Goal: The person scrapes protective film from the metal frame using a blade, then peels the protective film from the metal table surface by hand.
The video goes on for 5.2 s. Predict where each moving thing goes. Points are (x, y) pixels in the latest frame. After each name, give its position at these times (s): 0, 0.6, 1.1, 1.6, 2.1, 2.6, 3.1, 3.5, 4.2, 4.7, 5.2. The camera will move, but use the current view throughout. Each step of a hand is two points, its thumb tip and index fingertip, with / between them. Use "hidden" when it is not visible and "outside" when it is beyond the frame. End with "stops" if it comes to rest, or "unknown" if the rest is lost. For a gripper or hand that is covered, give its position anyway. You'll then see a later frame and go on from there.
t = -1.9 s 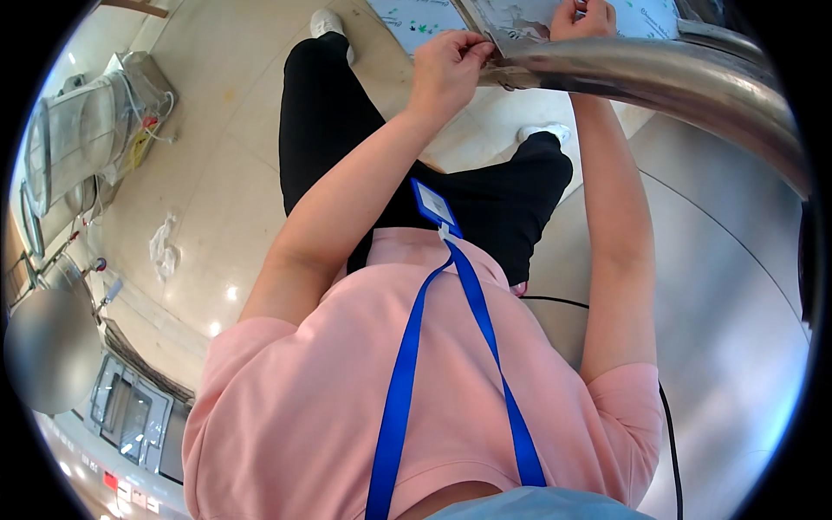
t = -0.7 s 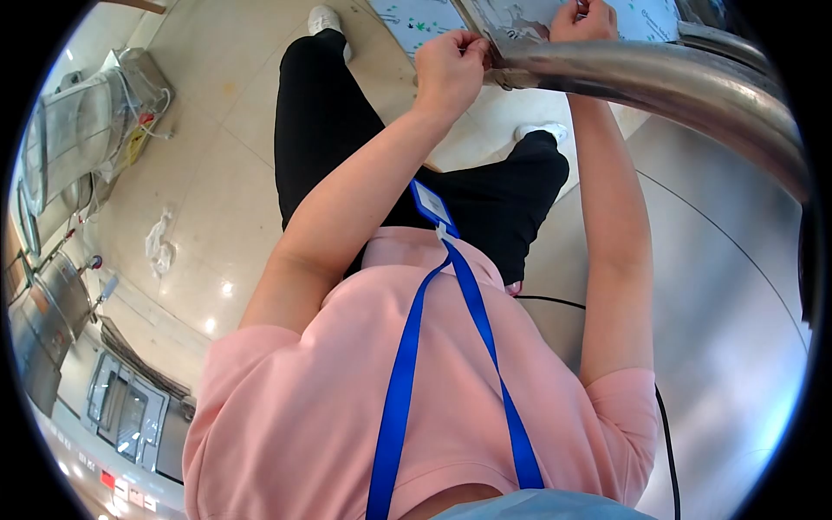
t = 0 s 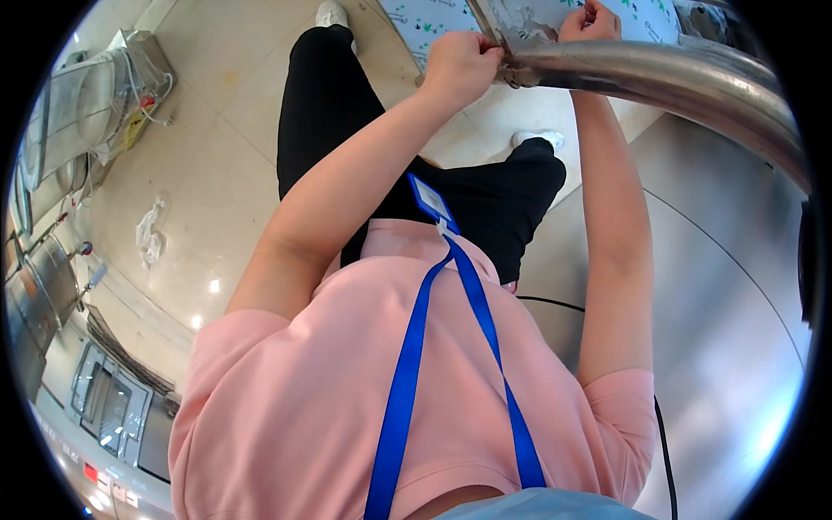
left hand: (498, 51)/(493, 53) (496, 49)/(491, 50) (494, 44)/(489, 46) outside (558, 15)/(579, 2) outside (535, 21)/(548, 7) (540, 25)/(544, 5) (535, 21)/outside stops
right hand: (586, 10)/(592, 1) (586, 7)/outside (584, 5)/outside (584, 6)/outside (608, 51)/(617, 40) (575, 88)/(586, 83) (560, 88)/(551, 81) (529, 85)/(518, 78) (537, 87)/(523, 86) (521, 87)/(513, 88) (532, 89)/(529, 95)

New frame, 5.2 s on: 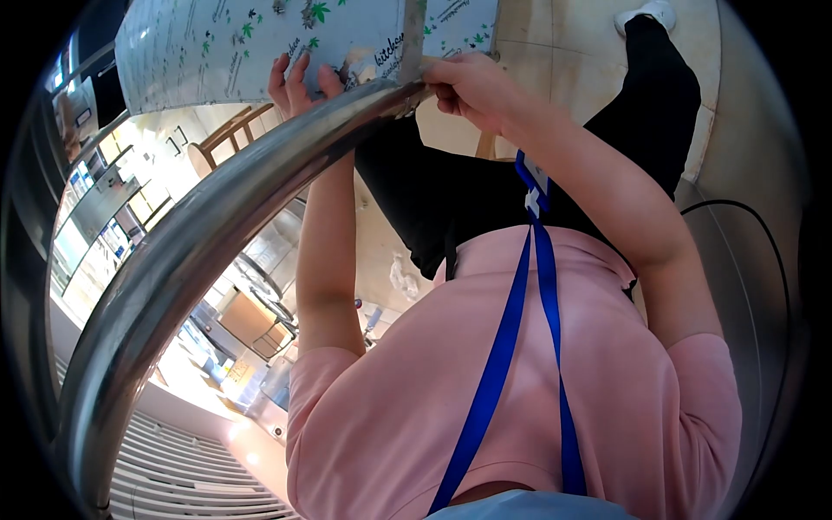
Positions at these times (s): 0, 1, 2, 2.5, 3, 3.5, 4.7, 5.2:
small scrap of protective film: hidden (332, 13) hidden hidden hidden hidden (183, 75) hidden
left hand: (325, 67)/(308, 59) (335, 42)/(321, 18) outside/(259, 13) (291, 26)/(283, 29) (272, 35)/(266, 24) (281, 37)/(276, 26) (196, 95)/(184, 67) unknown
right hand: (422, 73)/(426, 80) outside/(359, 4) unknown

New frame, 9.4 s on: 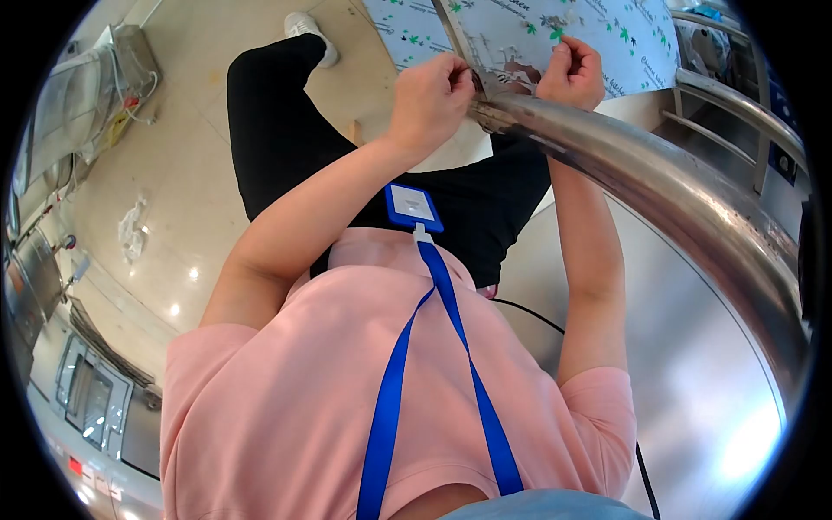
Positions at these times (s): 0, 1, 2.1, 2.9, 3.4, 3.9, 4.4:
thin strip of protective film: hidden hidden (463, 43) (461, 38) (442, 69) (468, 40) (463, 33)
left hand: (468, 76)/(465, 76) outside (456, 28)/(459, 30) (455, 24)/(456, 27) (461, 24)/(459, 29) (470, 30)/(470, 37) (460, 15)/(464, 12)
right hand: (562, 43)/(564, 38) (562, 34)/(569, 26) (467, 184)/(463, 177) (465, 165)/(457, 159) (457, 66)/(449, 52) (478, 42)/(465, 35) (483, 32)/(480, 33)

